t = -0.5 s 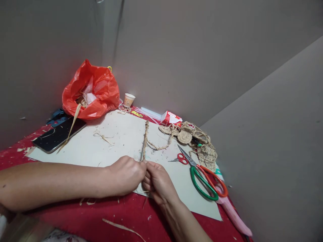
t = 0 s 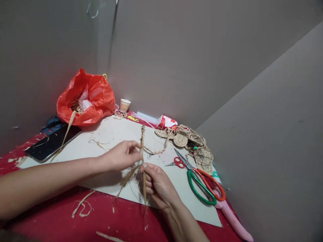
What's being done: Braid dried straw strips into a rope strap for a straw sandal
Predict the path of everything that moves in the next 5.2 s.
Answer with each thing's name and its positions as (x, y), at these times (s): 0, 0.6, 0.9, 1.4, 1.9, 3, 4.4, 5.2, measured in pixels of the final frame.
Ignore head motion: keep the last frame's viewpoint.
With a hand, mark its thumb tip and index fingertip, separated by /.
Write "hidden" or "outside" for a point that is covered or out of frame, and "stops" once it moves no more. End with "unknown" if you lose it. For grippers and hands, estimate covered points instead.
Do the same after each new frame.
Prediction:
wide dried straw strip: (68, 129) (68, 129) (68, 129) (68, 129) (68, 129) (68, 129) (68, 129) (75, 146)
left hand: (142, 161)/(144, 162) (141, 168)/(140, 176) (147, 169)/(138, 173) (142, 169)/(138, 174) (146, 166)/(139, 171) (138, 173)/(139, 180) (94, 125)/(90, 129) (73, 125)/(68, 123)
right hand: (143, 163)/(143, 172) (140, 167)/(143, 179) (142, 170)/(141, 180) (139, 172)/(138, 183) (138, 191)/(147, 208) (139, 166)/(142, 178) (138, 171)/(145, 177) (134, 169)/(140, 176)

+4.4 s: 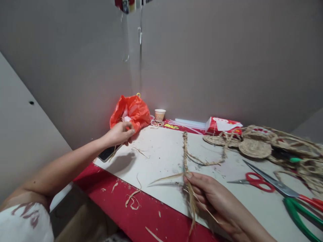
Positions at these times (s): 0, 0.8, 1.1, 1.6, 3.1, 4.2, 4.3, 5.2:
braided straw rope: (185, 155) (185, 153) (186, 153) (187, 150) (187, 152) (183, 149) (181, 149) (179, 150)
wide dried straw strip: (115, 150) (124, 151) (148, 164) (174, 200) (180, 206) (179, 190) (178, 189) (164, 194)
left hand: (136, 133)/(133, 135) (121, 135)/(118, 133) (143, 145)/(139, 146) (186, 174)/(178, 172) unknown
right hand: (182, 175)/(193, 186) (178, 174)/(186, 184) (181, 172)/(188, 183) (182, 168)/(188, 181) (180, 171)/(187, 184) (181, 169)/(178, 176) (181, 169)/(179, 177) (180, 170)/(182, 181)

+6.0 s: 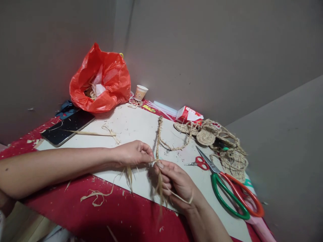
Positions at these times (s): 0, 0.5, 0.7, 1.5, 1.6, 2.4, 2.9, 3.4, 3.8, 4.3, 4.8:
left hand: (155, 162)/(154, 162) (151, 162)/(150, 167) (150, 164)/(147, 165) (156, 163)/(152, 169) (157, 163)/(151, 167) (154, 163)/(150, 164) (152, 166)/(149, 168) (154, 167)/(153, 168) (153, 163)/(150, 164) (154, 163)/(151, 163) (154, 163)/(152, 170)
right hand: (158, 164)/(158, 173) (159, 164)/(160, 172) (158, 165)/(159, 173) (157, 163)/(157, 171) (157, 164)/(158, 172) (153, 166)/(152, 177) (156, 171)/(159, 183) (149, 177)/(147, 177) (144, 200)/(142, 203) (150, 159)/(148, 172) (155, 162)/(155, 175)

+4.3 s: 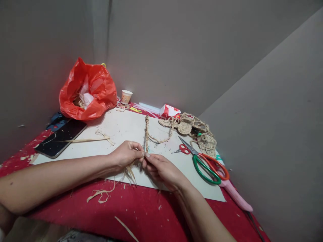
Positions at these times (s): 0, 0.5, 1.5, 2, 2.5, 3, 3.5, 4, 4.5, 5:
left hand: (147, 155)/(144, 156) (146, 156)/(146, 162) (148, 152)/(150, 157) (148, 159)/(148, 167) (148, 159)/(145, 164) (149, 159)/(141, 165) (148, 160)/(145, 166) (150, 159)/(144, 166) (143, 160)/(144, 167) (143, 166)/(146, 169)
right hand: (143, 153)/(143, 164) (147, 155)/(149, 166) (149, 156)/(150, 164) (147, 160)/(147, 168) (151, 162)/(151, 171) (144, 167)/(142, 176) (146, 209)/(147, 216) (142, 154)/(148, 169) (145, 155)/(151, 168) (144, 156)/(150, 169)

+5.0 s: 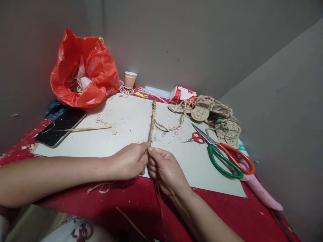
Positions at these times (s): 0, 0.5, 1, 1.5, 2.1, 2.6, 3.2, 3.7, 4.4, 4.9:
thin dried straw strip: (83, 129) (83, 129) (83, 129) (83, 129) (83, 129) (83, 129) (83, 129) (83, 129) (83, 129) (99, 126)
left hand: (146, 157)/(150, 160) (144, 143)/(145, 148) (150, 150)/(150, 160) (153, 151)/(147, 158) (154, 151)/(150, 156) (157, 152)/(147, 159) (149, 149)/(146, 158) (156, 160)/(157, 158) (112, 99)/(109, 104) (100, 126)/(99, 130)
right hand: (148, 147)/(155, 161) (149, 151)/(148, 156) (151, 152)/(151, 161) (152, 155)/(154, 166) (146, 179)/(142, 178) (157, 145)/(153, 155) (149, 147)/(159, 162) (149, 149)/(148, 163) (152, 152)/(155, 162) unknown

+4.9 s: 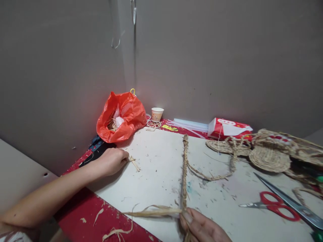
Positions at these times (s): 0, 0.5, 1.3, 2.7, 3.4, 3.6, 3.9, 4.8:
braided straw rope: (185, 173) (185, 173) (187, 172) (187, 171) (176, 160) (175, 159) (175, 157) (177, 168)
thin dried straw strip: (127, 159) (131, 190) (172, 212) hidden hidden hidden hidden hidden
left hand: (127, 162)/(126, 165) (149, 171)/(153, 159) (170, 212)/(158, 220) (196, 208)/(182, 209) (178, 179)/(169, 180) (175, 180)/(166, 180) (173, 181)/(164, 180) (181, 204)/(177, 208)

